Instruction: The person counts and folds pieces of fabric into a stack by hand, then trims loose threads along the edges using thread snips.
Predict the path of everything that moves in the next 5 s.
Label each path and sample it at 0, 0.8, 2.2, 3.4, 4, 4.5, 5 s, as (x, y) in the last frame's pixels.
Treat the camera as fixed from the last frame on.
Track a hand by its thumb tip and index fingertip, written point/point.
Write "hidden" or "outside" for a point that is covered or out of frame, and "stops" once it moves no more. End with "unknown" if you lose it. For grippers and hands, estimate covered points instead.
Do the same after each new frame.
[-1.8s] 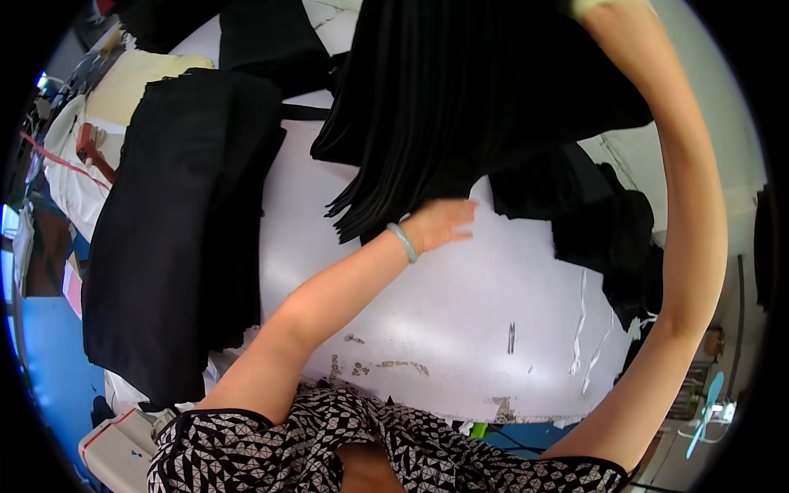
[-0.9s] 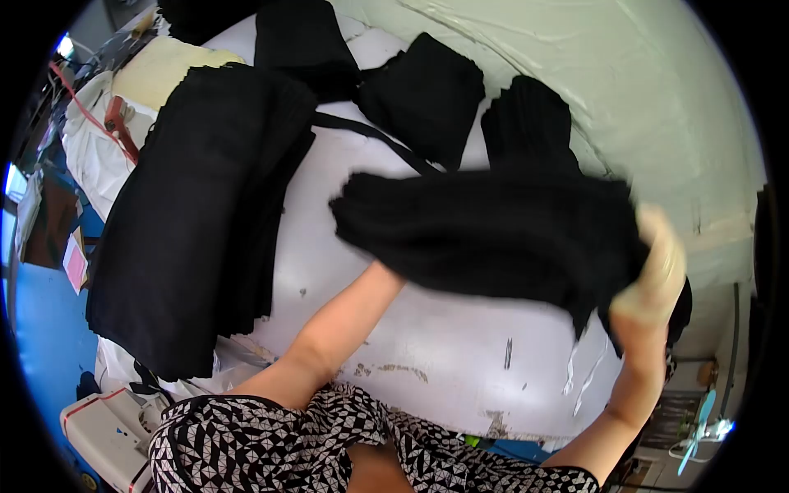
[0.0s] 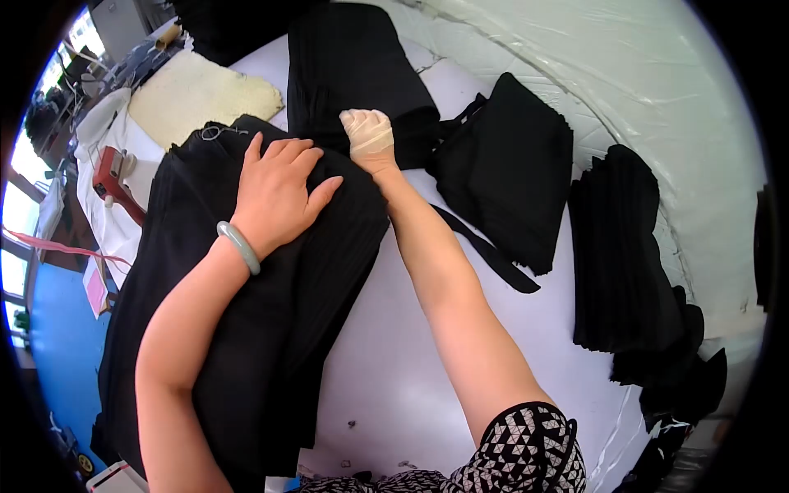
stack of long black fabric pieces: (253, 314) (261, 453) stops
stack of wide black fabric panels: (505, 170) (504, 198) (465, 421) (460, 441) (470, 440) (485, 440) (469, 462)
left hand: (329, 178)/(314, 150) (327, 170)/(312, 151) (343, 459)/(329, 443) outside outside outside/(426, 491) outside
right hand: (353, 117)/(346, 106) (515, 221)/(504, 200) (529, 438)/(538, 429) (520, 446)/(525, 437) (540, 441)/(548, 434) (515, 466)/(523, 459) outside/(480, 489)

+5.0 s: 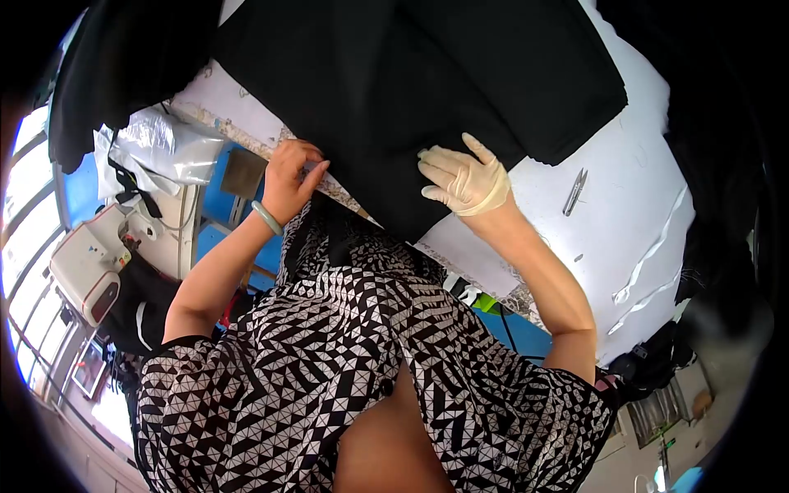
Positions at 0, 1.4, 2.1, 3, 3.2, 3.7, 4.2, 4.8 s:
stack of wide black fabric panels: (413, 86) (396, 116) (389, 114) (376, 114) (376, 114) (388, 111) (388, 111) (391, 103)
metal thread snips: (574, 192) (575, 203) (362, 182) (412, 163) (380, 185) (387, 191) (417, 215) (435, 177)
left hand: (322, 164)/(317, 158) (347, 169)/(346, 167) (334, 181)/(331, 179) (251, 166)/(237, 147) (326, 179)/(326, 172) (369, 189)/(367, 185) (328, 162)/(326, 154) (349, 143)/(351, 133)
right hand: (439, 178)/(437, 155) (574, 190)/(584, 181) (372, 183)/(363, 165) (395, 170)/(396, 150) (382, 195)/(387, 173) (392, 199)/(391, 179) (410, 212)/(420, 206) (428, 182)/(438, 182)

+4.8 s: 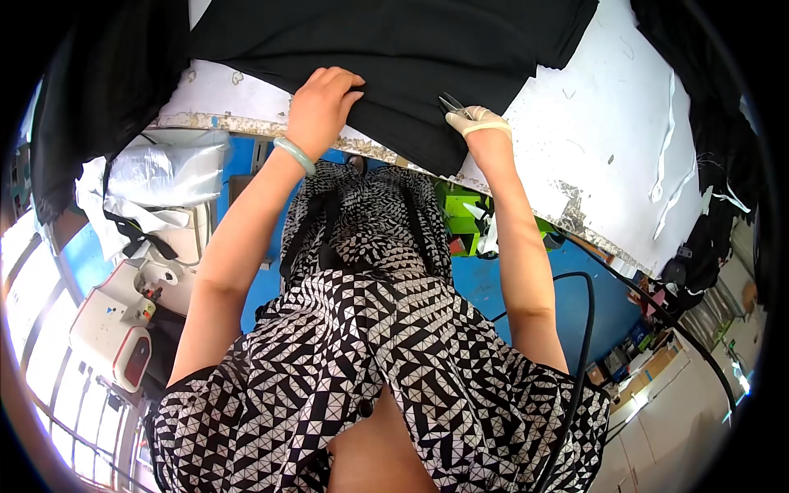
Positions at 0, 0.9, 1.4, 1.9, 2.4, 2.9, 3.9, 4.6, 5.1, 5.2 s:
stack of wide black fabric panels: (388, 47) (392, 40) (395, 34) (416, 37) (425, 29) (416, 25) (414, 29) (409, 31) (423, 28) (423, 29)
metal thread snips: (455, 107) (446, 102) (413, 96) (518, 136) (564, 148) (536, 119) (530, 108) (532, 111) (527, 133) (508, 143)
left hand: (359, 95)/(359, 84) (399, 89)/(389, 83) (401, 87)/(393, 81) (404, 160)/(383, 157) (437, 142)/(429, 135) (487, 101)/(491, 82) (484, 95)/(482, 90) (479, 94)/(481, 89) (473, 160)/(471, 143) (467, 163)/(465, 148)
right hand: (449, 114)/(457, 116) (446, 114)/(450, 94) (415, 104)/(419, 88) (511, 137)/(524, 126) (556, 143)/(559, 147) (529, 122)/(532, 111) (519, 112)/(526, 103) (522, 111)/(530, 101) (522, 135)/(523, 133) (506, 146)/(505, 141)

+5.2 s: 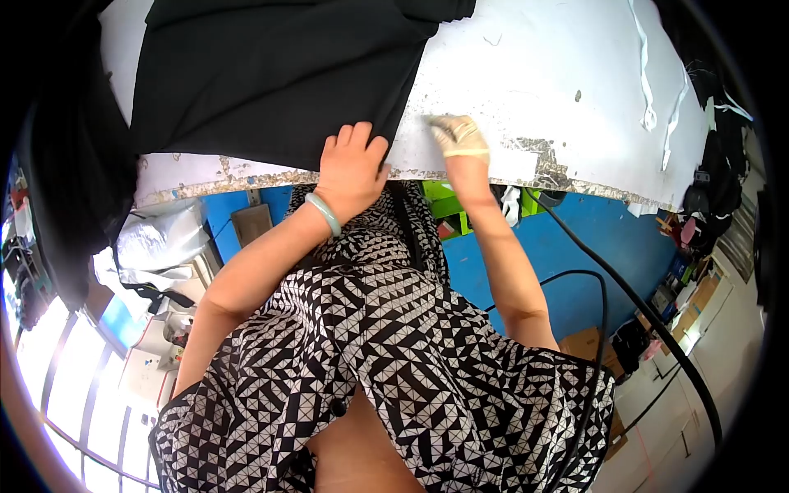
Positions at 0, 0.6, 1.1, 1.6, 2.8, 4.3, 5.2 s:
stack of wide black fabric panels: (290, 55) (283, 57) (283, 63) (284, 61) (287, 45) (246, 89) (248, 100)
metal thread snips: (435, 122) (406, 129) (439, 131) (413, 146) (463, 116) hidden hidden
left hand: (389, 161)/(380, 149) (363, 146)/(358, 144) (351, 137)/(358, 134) (353, 135)/(361, 131) (341, 135)/(347, 128) (187, 175)/(189, 166) (333, 197)/(329, 187)
right hand: (432, 127)/(433, 121) (397, 138)/(407, 133) (426, 141)/(440, 124) (410, 159)/(416, 135) (455, 110)/(463, 110) outside outside

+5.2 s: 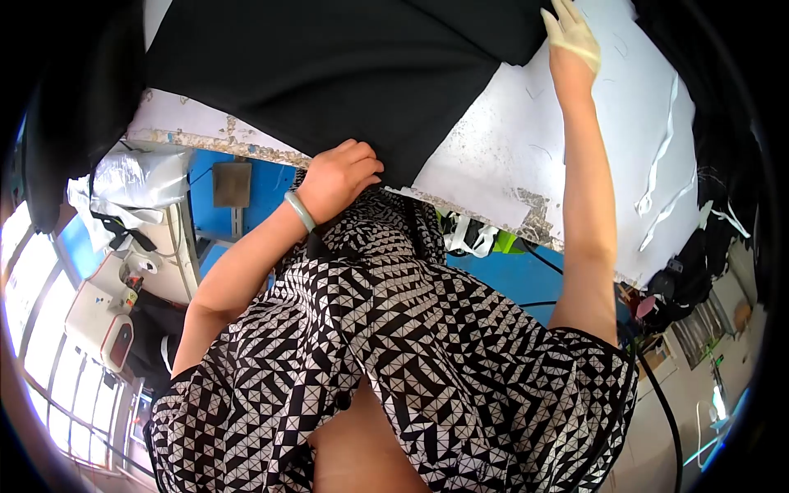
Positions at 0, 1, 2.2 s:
metal thread snips: hidden (576, 132) (391, 157)
left hand: (375, 180)/(377, 168) (362, 155)/(356, 155) (374, 152)/(364, 150)
right hand: (546, 24)/(552, 6) (567, 133)/(579, 127) (399, 161)/(399, 148)

